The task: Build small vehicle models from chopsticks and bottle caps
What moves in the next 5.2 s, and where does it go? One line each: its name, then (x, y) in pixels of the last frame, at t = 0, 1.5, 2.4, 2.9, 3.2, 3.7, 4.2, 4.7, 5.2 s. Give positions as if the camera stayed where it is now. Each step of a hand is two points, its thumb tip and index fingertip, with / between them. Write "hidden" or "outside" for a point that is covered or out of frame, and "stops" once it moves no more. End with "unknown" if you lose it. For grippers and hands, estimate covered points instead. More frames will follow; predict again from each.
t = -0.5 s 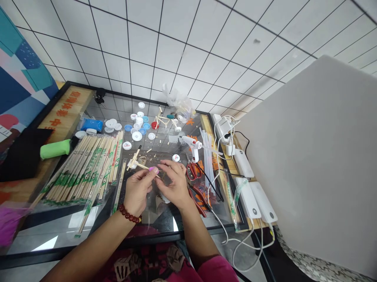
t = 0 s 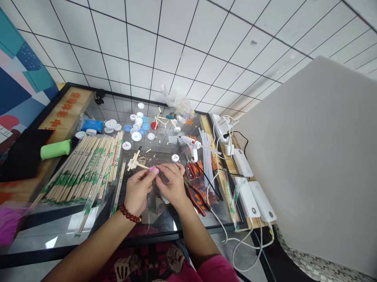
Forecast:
left hand: (160, 169)/(157, 172) (151, 174)/(153, 171) (152, 170)/(155, 174) (161, 167)/(154, 173) (161, 167)/(153, 174) (161, 167)/(154, 174) (161, 168)/(155, 174) (151, 163)/(152, 171) (155, 165)/(152, 173)

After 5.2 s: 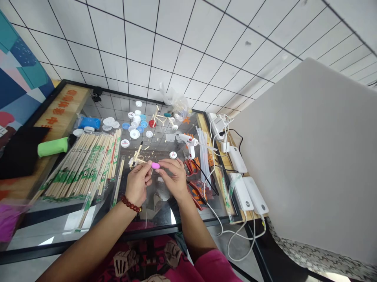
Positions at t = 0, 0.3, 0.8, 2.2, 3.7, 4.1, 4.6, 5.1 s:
left hand: (154, 161)/(151, 170) (150, 161)/(150, 168) (150, 168)/(150, 173) (155, 169)/(155, 167) (153, 167)/(155, 158) (154, 166)/(154, 158) (153, 165)/(154, 157) (152, 180)/(150, 161)
right hand: (157, 169)/(157, 166) (155, 170)/(157, 162) (152, 167)/(152, 164) (154, 165)/(152, 160) (159, 164)/(153, 158) (160, 169)/(155, 157) (160, 174)/(156, 157) (158, 169)/(161, 152)

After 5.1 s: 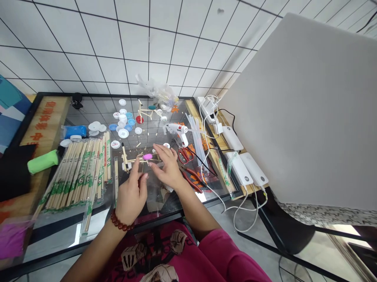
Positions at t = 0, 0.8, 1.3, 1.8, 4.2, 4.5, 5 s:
chopstick tricycle with pink seat: (142, 160) (141, 161) (141, 160) (141, 160) (105, 100) (105, 101) (106, 98)
left hand: (146, 175)/(140, 157) (151, 177)/(144, 162) (120, 183)/(120, 174) (128, 162)/(129, 158) (88, 97)/(86, 92) (88, 106)/(80, 94) (96, 103)/(87, 91)
right hand: (151, 163)/(151, 146) (145, 163)/(143, 150) (151, 162)/(150, 147) (163, 158)/(161, 149) (154, 167)/(147, 162) stops

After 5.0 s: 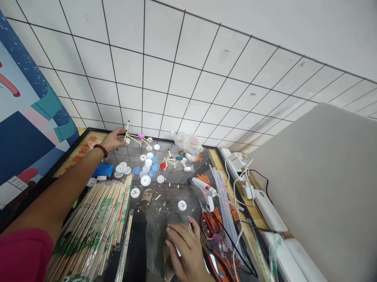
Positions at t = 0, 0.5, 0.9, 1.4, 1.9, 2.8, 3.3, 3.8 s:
chopstick tricycle with green seat and red wheel: (175, 162) (175, 162) (175, 162) (175, 162) (175, 162) (175, 162) (175, 162) (92, 145)
white bottle cap: (157, 146) (159, 148) hidden hidden hidden (158, 243) stops
left hand: (129, 144)/(125, 132) (156, 148)/(160, 151) (154, 149)/(156, 148) (154, 227)/(159, 218) (161, 248)/(160, 239) (162, 162)/(160, 158) (168, 157)/(167, 158) (80, 138)/(80, 135)
right hand: (174, 241)/(166, 233) (174, 252)/(165, 250) (174, 260)/(165, 253) (169, 260)/(161, 257) (181, 240)/(173, 237) (162, 253)/(156, 250) (165, 249)/(159, 244) (162, 258)/(154, 255)

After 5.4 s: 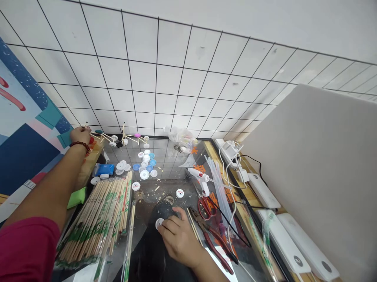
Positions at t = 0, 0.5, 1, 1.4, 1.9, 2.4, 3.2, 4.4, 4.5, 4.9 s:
small black lumpy object: (119, 143) (119, 143) (119, 143) (119, 143) (120, 144) (119, 142) (86, 145) (82, 161) stops
right hand: (165, 232)/(157, 228) (165, 234)/(157, 230) (165, 233)/(157, 228) (166, 237)/(157, 234) (166, 238)/(158, 234) (166, 238)/(158, 233) (165, 239)/(157, 236) (168, 234)/(160, 230) stops

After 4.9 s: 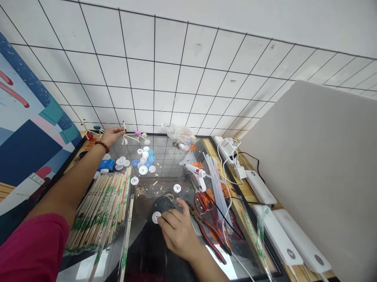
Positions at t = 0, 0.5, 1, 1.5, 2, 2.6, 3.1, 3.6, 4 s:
chopstick tricycle with pink seat: (134, 137) (125, 137) (160, 161) (157, 166) (128, 132) (136, 138) (136, 139) (138, 140) (135, 135)
left hand: (125, 132)/(126, 130) (128, 131)/(125, 130) (151, 158)/(153, 153) (150, 165)/(150, 160) (124, 126)/(121, 127) (127, 125)/(126, 128) (125, 141)/(125, 129) (130, 146)/(128, 136) (129, 142)/(126, 133)
right hand: (163, 224)/(156, 220) (166, 218)/(159, 216) (182, 199)/(178, 191) (171, 201)/(168, 193) (169, 230)/(162, 224) (176, 226)/(168, 223) (174, 228)/(165, 225) stops

